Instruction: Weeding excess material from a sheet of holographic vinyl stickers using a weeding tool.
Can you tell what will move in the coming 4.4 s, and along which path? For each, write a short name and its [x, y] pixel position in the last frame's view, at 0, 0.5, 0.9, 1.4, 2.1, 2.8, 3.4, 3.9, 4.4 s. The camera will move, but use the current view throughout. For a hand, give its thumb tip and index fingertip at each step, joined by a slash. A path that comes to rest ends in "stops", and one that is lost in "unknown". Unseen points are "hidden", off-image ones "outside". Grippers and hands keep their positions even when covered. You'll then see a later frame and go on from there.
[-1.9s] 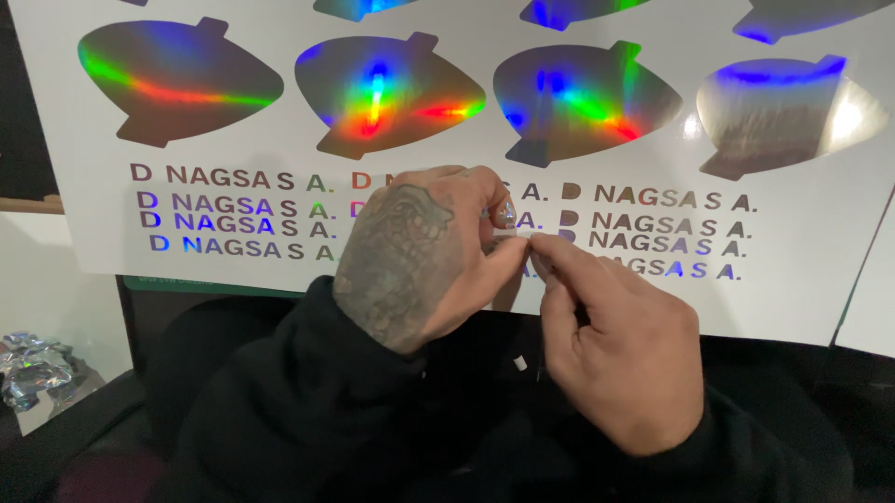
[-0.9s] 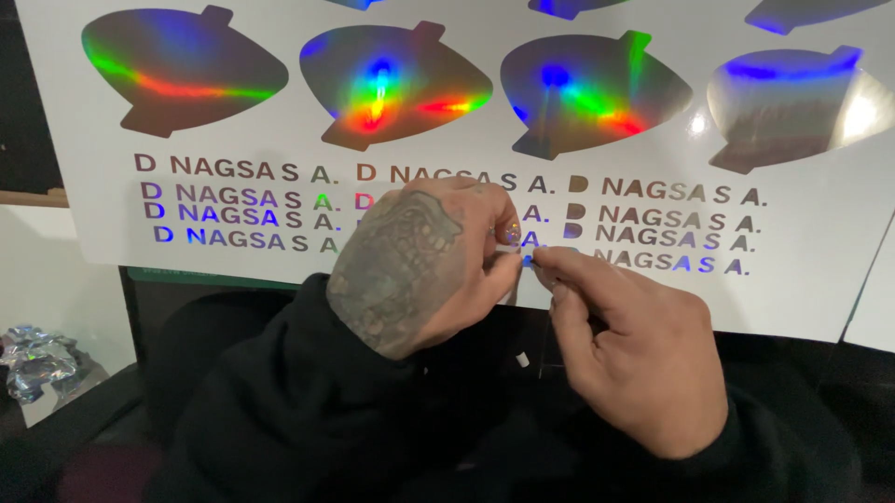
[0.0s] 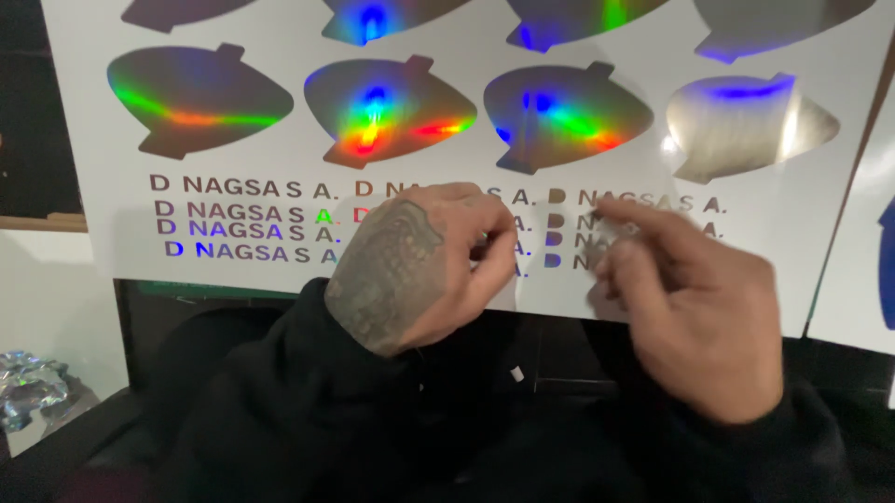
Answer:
white craft knife: [600, 243] [584, 218] [579, 219] [591, 219] [577, 245] [579, 256] [574, 259] [573, 260] [590, 262]
small wad of holographic vinyl scraps: [482, 240] [535, 169] [533, 170] [541, 174] [531, 194] [548, 216] [532, 214] [534, 212] [528, 216]
left hand: [514, 242]/[504, 240] [554, 192]/[523, 183] [551, 195]/[520, 188] [562, 198]/[531, 178] [558, 219]/[520, 201] [560, 232]/[545, 211] [551, 238]/[523, 216] [559, 234]/[523, 210] [542, 230]/[528, 228]
right hand: [611, 259]/[588, 218] [594, 224]/[584, 191] [584, 220]/[578, 185] [604, 234]/[583, 200] [588, 252]/[578, 215] [596, 266]/[572, 230] [584, 269]/[574, 232] [585, 265]/[571, 229] [599, 273]/[583, 240]

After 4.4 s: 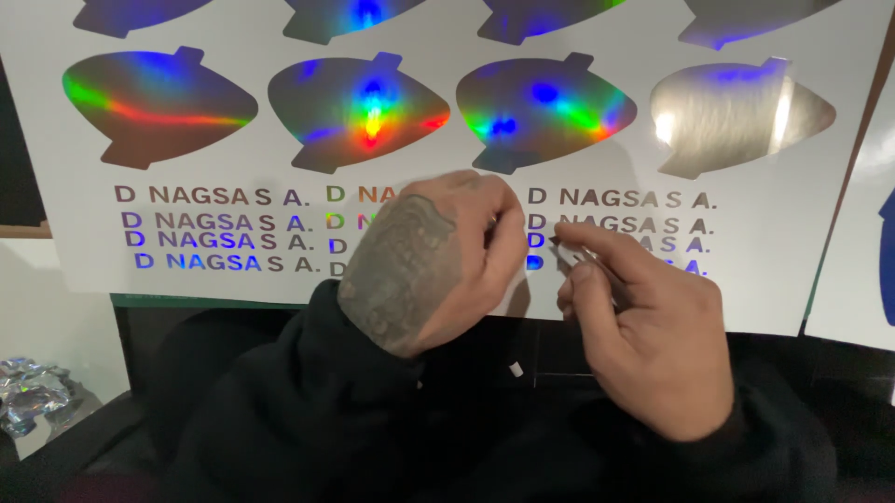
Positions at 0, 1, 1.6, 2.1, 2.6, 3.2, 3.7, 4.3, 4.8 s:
white craft knife: [571, 257] [537, 266] [545, 271] [619, 194] [602, 197] [595, 197] [610, 218] [589, 223] [588, 227]
small wad of holographic vinyl scraps: [506, 210] [494, 220] [505, 236] [552, 141] [554, 142] [551, 145] [571, 179] [550, 171] [549, 171]
holographic vinyl sticker sheet: [435, 145] [420, 132] stops
left hand: [517, 225]/[504, 223] [516, 244]/[481, 223] [521, 251]/[497, 231] [576, 148]/[543, 157] [566, 169]/[536, 157] [563, 171]/[538, 156] [582, 193]/[563, 172] [556, 196]/[538, 173] [563, 197]/[536, 177]
right hand: [580, 268]/[564, 233] [550, 274]/[538, 235] [566, 281]/[545, 244] [643, 207]/[618, 166] [616, 212]/[602, 164] [612, 214]/[595, 169] [634, 229]/[601, 190] [601, 239]/[591, 196] [603, 238]/[591, 201]

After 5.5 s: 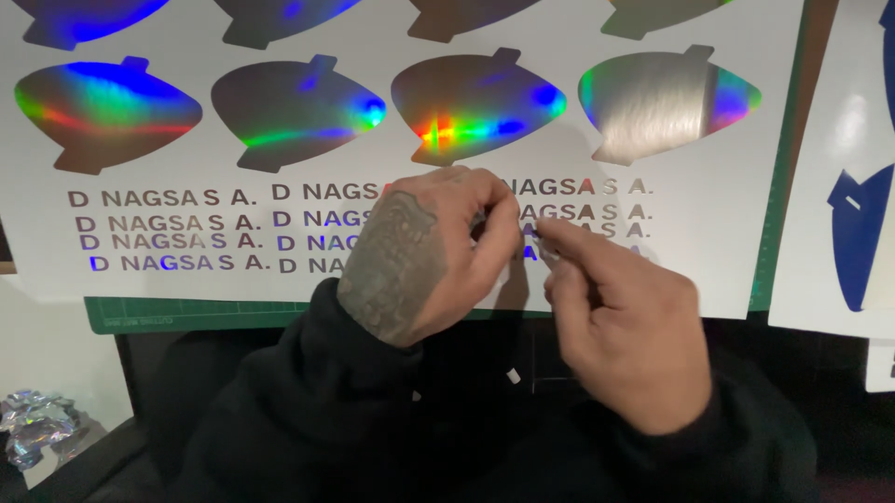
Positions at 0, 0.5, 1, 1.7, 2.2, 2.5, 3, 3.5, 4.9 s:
white craft knife: [550, 250] [537, 246] [560, 260] [544, 269] [542, 270] [542, 269] [552, 269] [677, 212] [603, 209]
small wad of holographic vinyl scraps: [480, 225] [496, 203] [505, 221] [503, 219] [506, 221] [502, 217] [505, 221] [455, 220] [559, 160]
left hand: [510, 218]/[498, 214] [520, 225]/[490, 204] [529, 245]/[505, 223] [510, 249]/[492, 228] [519, 250]/[492, 227] [520, 251]/[493, 227] [524, 252]/[499, 224] [495, 205]/[488, 209] [576, 181]/[549, 167]
right hand: [561, 264]/[548, 226] [549, 257]/[536, 220] [582, 272]/[551, 237] [553, 276]/[541, 241] [554, 277]/[539, 242] [555, 277]/[540, 242] [568, 277]/[544, 246] [662, 220]/[658, 169] [613, 218]/[600, 177]

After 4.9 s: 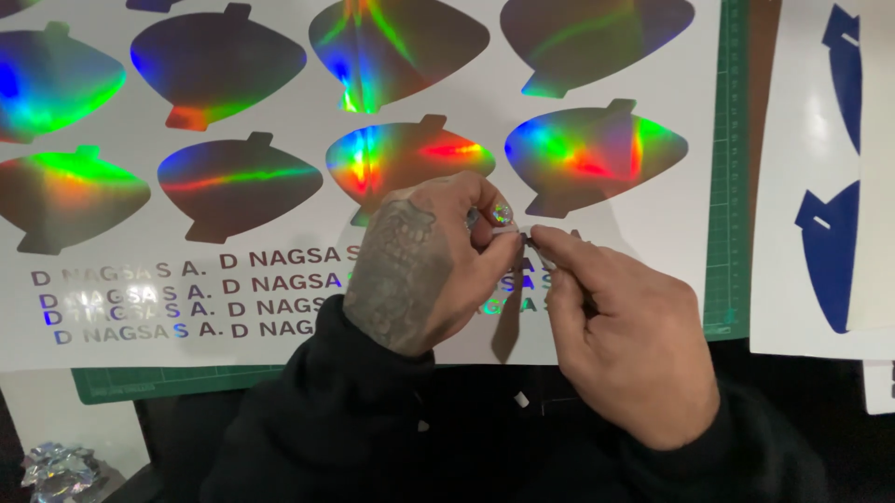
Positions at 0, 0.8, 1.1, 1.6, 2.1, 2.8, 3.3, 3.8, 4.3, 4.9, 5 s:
white craft knife: [544, 261] [546, 261] [549, 301] [549, 288] [548, 289] [549, 304] [543, 303] [548, 311] [543, 301] stops
small wad of holographic vinyl scraps: [499, 214] [505, 214] [486, 289] [500, 245] [501, 245] [500, 267] [501, 259] [478, 286] [500, 263] stops
left hand: [516, 235]/[492, 220] [519, 230]/[495, 219] [522, 281]/[516, 273] [520, 264]/[494, 247] [521, 260]/[493, 246] [521, 283]/[492, 273] [525, 276]/[494, 266] [518, 281]/[500, 276] [513, 280]/[493, 264] [522, 281]/[493, 267] [522, 280]/[494, 266]
right hand: [553, 271]/[540, 230] [564, 265]/[544, 226] [564, 307]/[537, 261] [555, 295]/[542, 258] [565, 294]/[544, 258] [558, 313]/[544, 274] [559, 306]/[544, 269] [561, 321]/[542, 279] [551, 316]/[538, 271] [557, 309]/[541, 271] [560, 308]/[543, 269]

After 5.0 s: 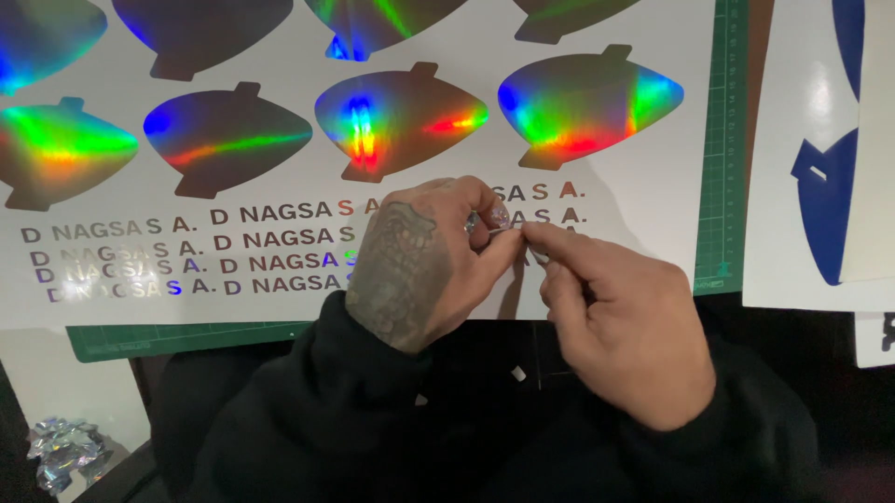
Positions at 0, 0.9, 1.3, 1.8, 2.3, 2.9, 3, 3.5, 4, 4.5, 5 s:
white craft knife: [540, 256] [542, 277] [536, 276] [539, 277] [586, 261] [593, 200] [592, 201] [590, 202] [592, 200] [595, 196] [642, 229]
small wad of holographic vinyl scraps: [496, 217] [494, 237] [494, 237] [498, 233] [492, 253] [534, 165] [535, 164] [535, 166] [537, 164] [535, 160] [534, 178]
left hand: [517, 234]/[489, 221] [510, 256]/[490, 244] [508, 255]/[491, 243] [521, 255]/[489, 241] [535, 248]/[526, 241] [562, 184]/[524, 178] [562, 182]/[524, 179] [561, 183]/[525, 181] [565, 184]/[524, 178] [569, 180]/[524, 179] [553, 198]/[528, 187]
right hand: [554, 259]/[538, 221] [551, 295]/[534, 249] [544, 301]/[527, 247] [550, 290]/[534, 244] [602, 273]/[562, 225] [607, 207]/[590, 171] [602, 208]/[587, 173] [604, 207]/[585, 174] [609, 209]/[589, 173] [611, 201]/[595, 164] [634, 229]/[617, 184]

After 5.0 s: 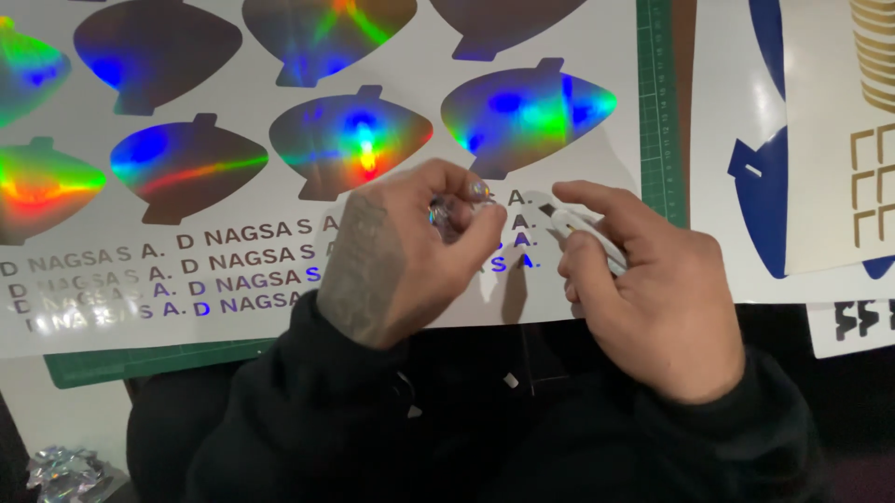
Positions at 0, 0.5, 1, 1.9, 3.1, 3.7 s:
white craft knife: [583, 235] [541, 236] [540, 237] [538, 255] [540, 283] [540, 280]
small wad of holographic vinyl scraps: [477, 191] [486, 206] [486, 204] [491, 222] [468, 269] [488, 242]
left hand: [494, 210]/[475, 200] [516, 217]/[484, 217] [517, 218]/[481, 220] [512, 240]/[486, 228] [508, 258]/[496, 259] [516, 258]/[488, 246]
right hand: [575, 235]/[559, 193] [549, 242]/[534, 213] [550, 243]/[531, 211] [552, 260]/[537, 230] [555, 283]/[541, 255] [550, 284]/[534, 254]

